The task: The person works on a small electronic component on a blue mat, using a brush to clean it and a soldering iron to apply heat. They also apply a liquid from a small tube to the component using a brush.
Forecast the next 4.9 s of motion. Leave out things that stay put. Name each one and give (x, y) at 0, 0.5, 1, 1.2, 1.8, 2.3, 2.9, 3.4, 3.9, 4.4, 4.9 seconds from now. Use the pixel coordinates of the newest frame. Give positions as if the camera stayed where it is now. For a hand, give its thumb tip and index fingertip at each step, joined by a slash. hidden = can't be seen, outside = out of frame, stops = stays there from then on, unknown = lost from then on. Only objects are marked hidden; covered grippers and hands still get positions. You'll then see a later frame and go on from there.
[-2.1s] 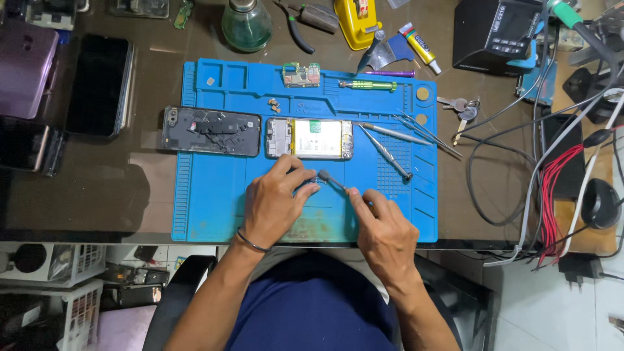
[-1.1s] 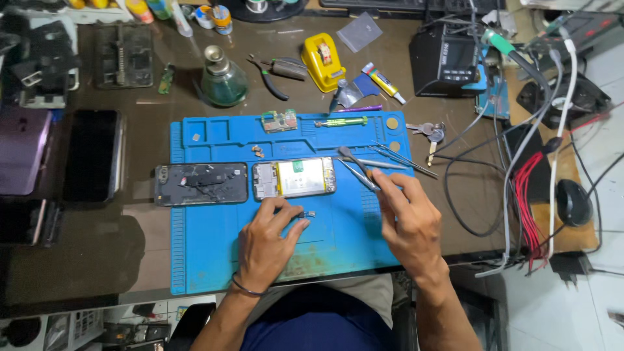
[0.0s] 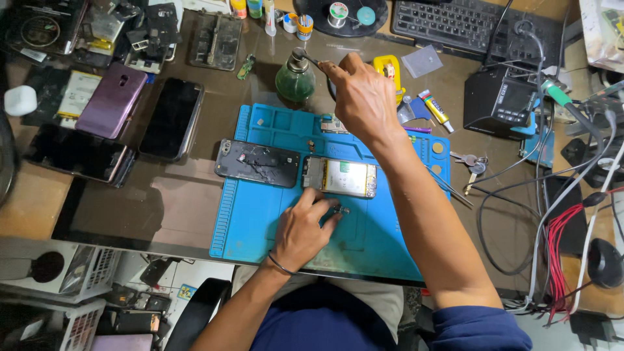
small brush with orange handle: (327, 68) (327, 68) (326, 69) (329, 65) (326, 70) (324, 70) (328, 70) (328, 70) (333, 72) (394, 236) (374, 237)
left hand: (339, 216)/(337, 205) (340, 219)/(338, 208) (340, 221)/(338, 209) (340, 222)/(339, 211) (341, 224)/(338, 213) (341, 224)/(339, 213) (341, 224)/(342, 214) (342, 222)/(344, 213) (343, 226)/(343, 212) (346, 227)/(340, 219) (348, 222)/(343, 215)
right hand: (344, 82)/(323, 61) (345, 83)/(327, 70) (346, 82)/(328, 68) (348, 80)/(330, 63) (345, 83)/(325, 69) (346, 87)/(326, 70) (347, 86)/(329, 68) (347, 87)/(329, 68) (347, 84)/(331, 65) (405, 250)/(398, 233) (387, 248)/(375, 235)

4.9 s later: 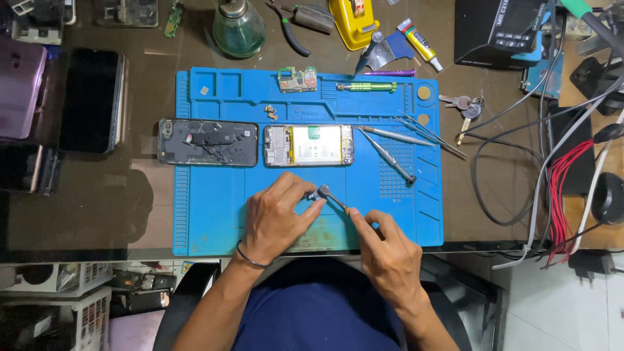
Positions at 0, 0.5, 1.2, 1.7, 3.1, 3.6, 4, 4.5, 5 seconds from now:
small brush with orange handle: (351, 213) (356, 207) (361, 206) (353, 212) (361, 203) (364, 200) (358, 203) (361, 200) (364, 200)
right hand: (367, 223)/(352, 211) (370, 217)/(356, 204) (373, 215)/(361, 202) (365, 221)/(354, 209) (377, 211)/(361, 200) (380, 208)/(364, 198) (368, 211)/(356, 201) (373, 208)/(362, 198) (380, 208)/(364, 199)

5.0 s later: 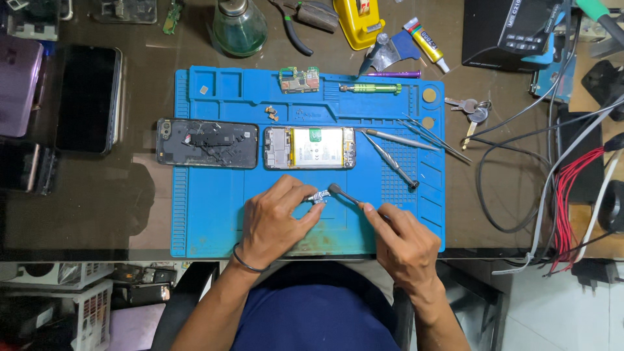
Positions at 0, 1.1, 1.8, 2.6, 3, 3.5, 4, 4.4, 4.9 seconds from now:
small brush with orange handle: (365, 207) (362, 207) (360, 215) (353, 212) (351, 212) (349, 217) (358, 207) stops
right hand: (381, 215)/(364, 206) (372, 216)/(363, 207) (370, 226)/(363, 214) (368, 219)/(355, 211) (372, 219)/(352, 212) (371, 225)/(350, 215) (378, 214)/(357, 207) stops

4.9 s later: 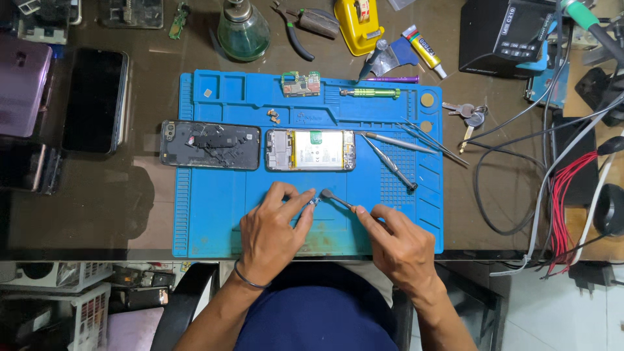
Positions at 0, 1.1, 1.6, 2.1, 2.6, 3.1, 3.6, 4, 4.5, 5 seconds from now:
small brush with orange handle: (356, 210) (358, 208) (354, 214) (374, 207) (354, 210) (361, 209) (362, 211) (365, 215) (360, 219) (360, 218)
left hand: (309, 206)/(314, 192) (309, 206)/(314, 196) (312, 211)/(314, 193) (306, 204)/(302, 189) (316, 206)/(310, 200) (315, 206)/(311, 200) (317, 205)/(318, 205) (313, 204)/(318, 206) (312, 204)/(317, 207) (312, 207)/(314, 210)
right hand: (378, 218)/(356, 209) (379, 218)/(359, 210) (371, 222)/(355, 214) (385, 216)/(378, 205) (376, 221)/(355, 212) (381, 220)/(362, 210) (373, 219)/(364, 209) (378, 229)/(369, 216) (375, 232)/(359, 219) (378, 231)/(359, 218)

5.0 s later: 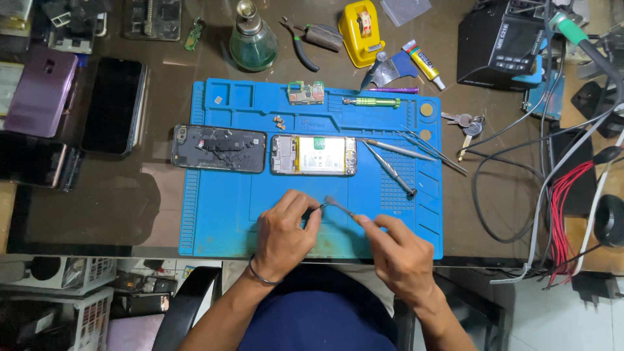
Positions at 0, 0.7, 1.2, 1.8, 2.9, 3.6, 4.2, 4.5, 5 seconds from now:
small brush with orange handle: (360, 219) (373, 219) (378, 214) (359, 217) (360, 213) (366, 213) (357, 214) (370, 207) (371, 213)
right hand: (377, 232)/(359, 219) (380, 231)/(377, 218) (389, 226)/(383, 213) (375, 229)/(361, 214) (374, 227)/(363, 212) (384, 225)/(376, 211) (376, 226)/(363, 213) (382, 215)/(371, 205) (453, 19)/(451, 13)

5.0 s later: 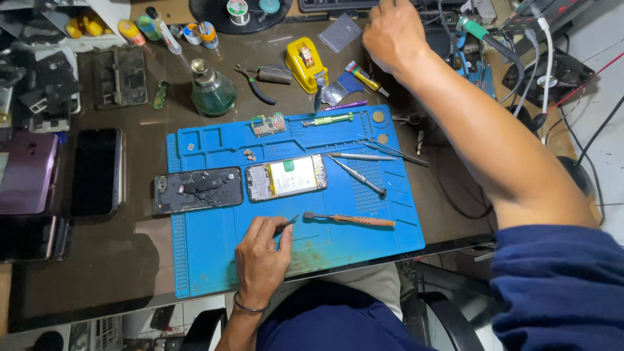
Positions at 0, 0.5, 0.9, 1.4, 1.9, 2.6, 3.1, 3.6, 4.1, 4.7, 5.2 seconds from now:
small brush with orange handle: (349, 219) (349, 219) (349, 219) (349, 219) (339, 217) (327, 230) (322, 234) (322, 231) (327, 230) (343, 228) (330, 225)
left hand: (290, 227)/(288, 225) (289, 226)/(287, 224) (289, 226)/(287, 224) (286, 223)/(286, 220) (284, 223)/(278, 213) (283, 225)/(283, 223) (282, 225)/(285, 225) (286, 224)/(286, 226) (287, 224)/(287, 225) stops
right hand: (381, 39)/(379, 34) (388, 32)/(401, 20) (399, 35)/(396, 40) (375, 43)/(379, 31) (346, 220)/(345, 209) (342, 243)/(331, 228) (338, 246)/(327, 233) (341, 243)/(327, 230) (343, 240)/(327, 227) (358, 238)/(347, 228) (346, 234)/(334, 222)

